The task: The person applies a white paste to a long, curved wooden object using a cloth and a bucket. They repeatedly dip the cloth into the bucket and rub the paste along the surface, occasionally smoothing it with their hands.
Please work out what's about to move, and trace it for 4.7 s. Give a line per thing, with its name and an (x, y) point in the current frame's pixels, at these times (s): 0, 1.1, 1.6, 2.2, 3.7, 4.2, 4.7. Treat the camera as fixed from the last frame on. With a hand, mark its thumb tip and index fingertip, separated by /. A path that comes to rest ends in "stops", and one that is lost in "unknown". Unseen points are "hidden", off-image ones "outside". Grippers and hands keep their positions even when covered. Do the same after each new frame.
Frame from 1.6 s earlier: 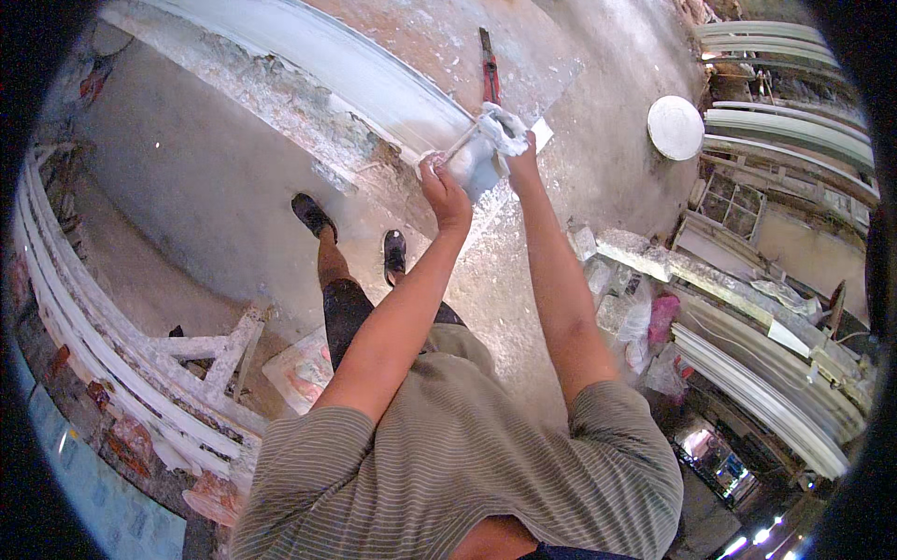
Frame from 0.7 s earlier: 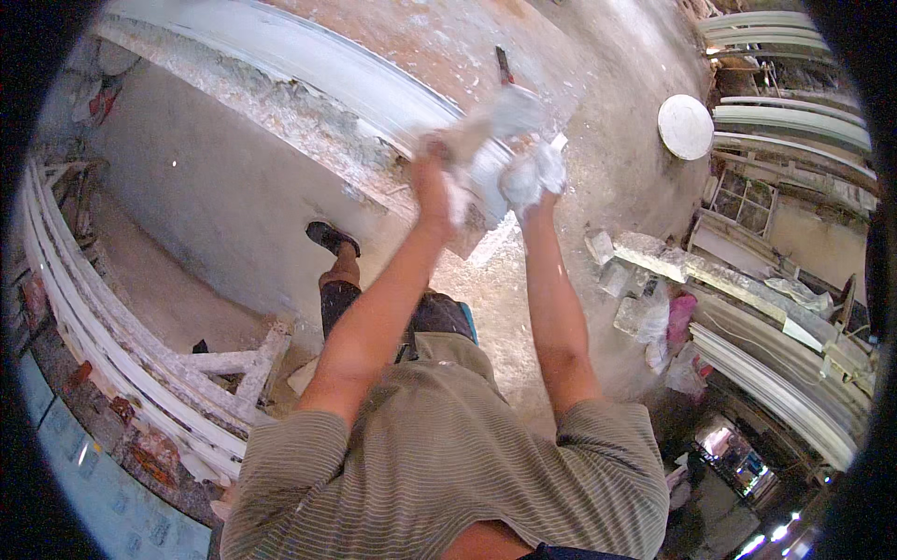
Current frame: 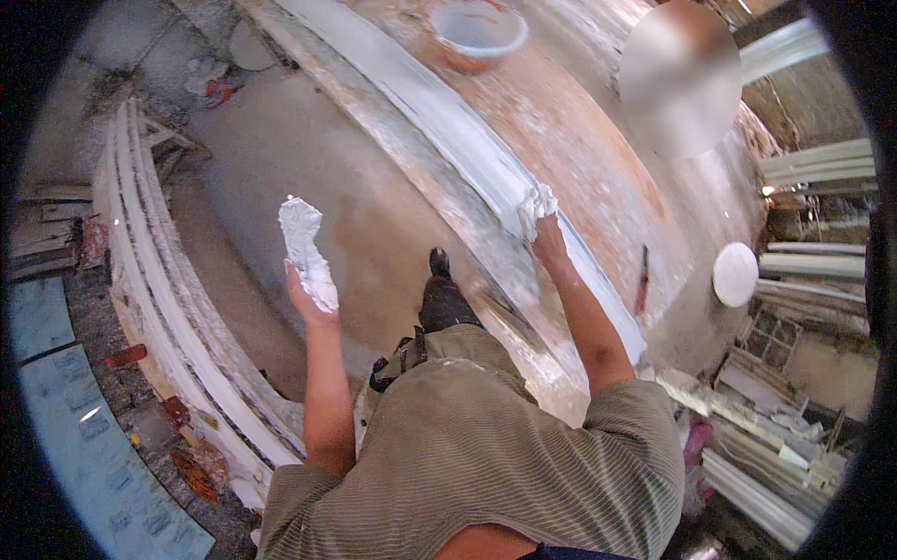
plaster-coated scraper blade: (306, 252) (188, 85) (193, 35) outside outside outside (314, 8)
left hand: (289, 264)/(298, 248) (181, 91)/(190, 84) (184, 39)/(191, 36) outside outside outside (298, 17)/(303, 17)
right hand: (531, 232)/(533, 220) (312, 6)/(312, 1) outside outside outside outside outside

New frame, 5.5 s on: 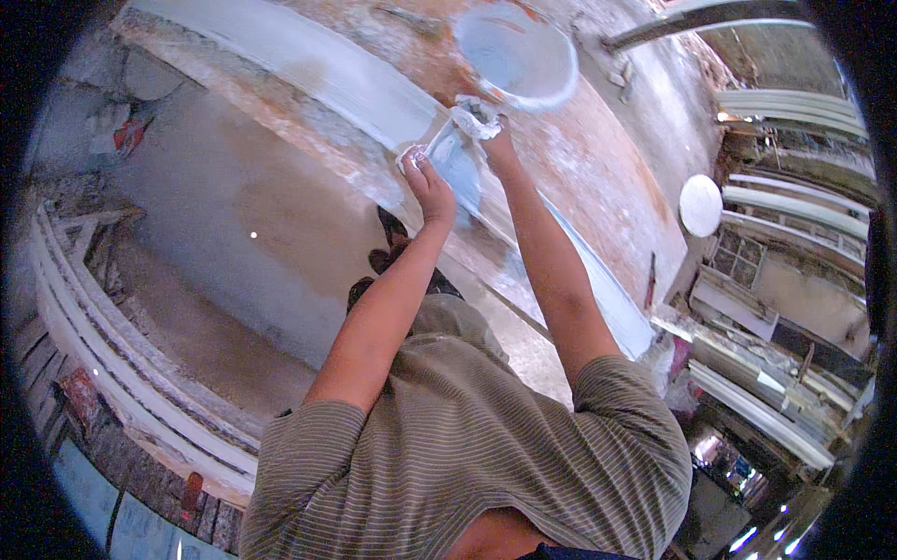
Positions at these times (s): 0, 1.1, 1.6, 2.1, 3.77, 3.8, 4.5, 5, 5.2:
plaster-coated scraper blade: (444, 141) (637, 333) (661, 360) (618, 306) (103, 130) (100, 129) (112, 29) hidden hidden
left hand: (422, 158)/(422, 149) (627, 345)/(624, 337) (649, 360)/(646, 356) (601, 322)/(603, 309) (94, 140)/(105, 129) (91, 140)/(101, 128) unknown
right hand: (460, 116)/(460, 110) (649, 322)/(649, 311) (644, 358)/(641, 353) (644, 321)/(644, 313) outside outside outside outside unknown

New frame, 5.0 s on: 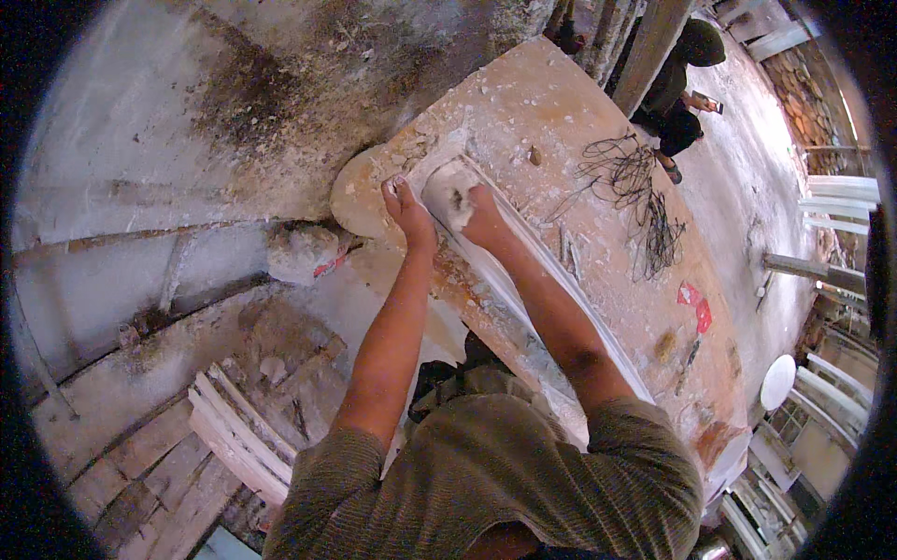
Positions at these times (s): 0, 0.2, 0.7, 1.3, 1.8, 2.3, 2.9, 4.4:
plaster-coated scraper blade: (428, 167) (441, 166) (484, 228) (495, 237) (600, 348) (647, 424) (673, 464) (699, 515)
left hand: (403, 182)/(404, 178) (404, 187)/(406, 181) (450, 236)/(443, 226) (465, 250)/(462, 245) (579, 374)/(577, 362) (627, 435)/(626, 425) (659, 473)/(659, 466) (691, 520)/(691, 514)
right hand: (455, 203)/(460, 189) (470, 164)/(477, 149) (507, 207)/(513, 195) (519, 221)/(523, 205) (615, 337)/(626, 315) (663, 418)/(664, 408) (684, 458)/(688, 449) (706, 514)/(709, 509)

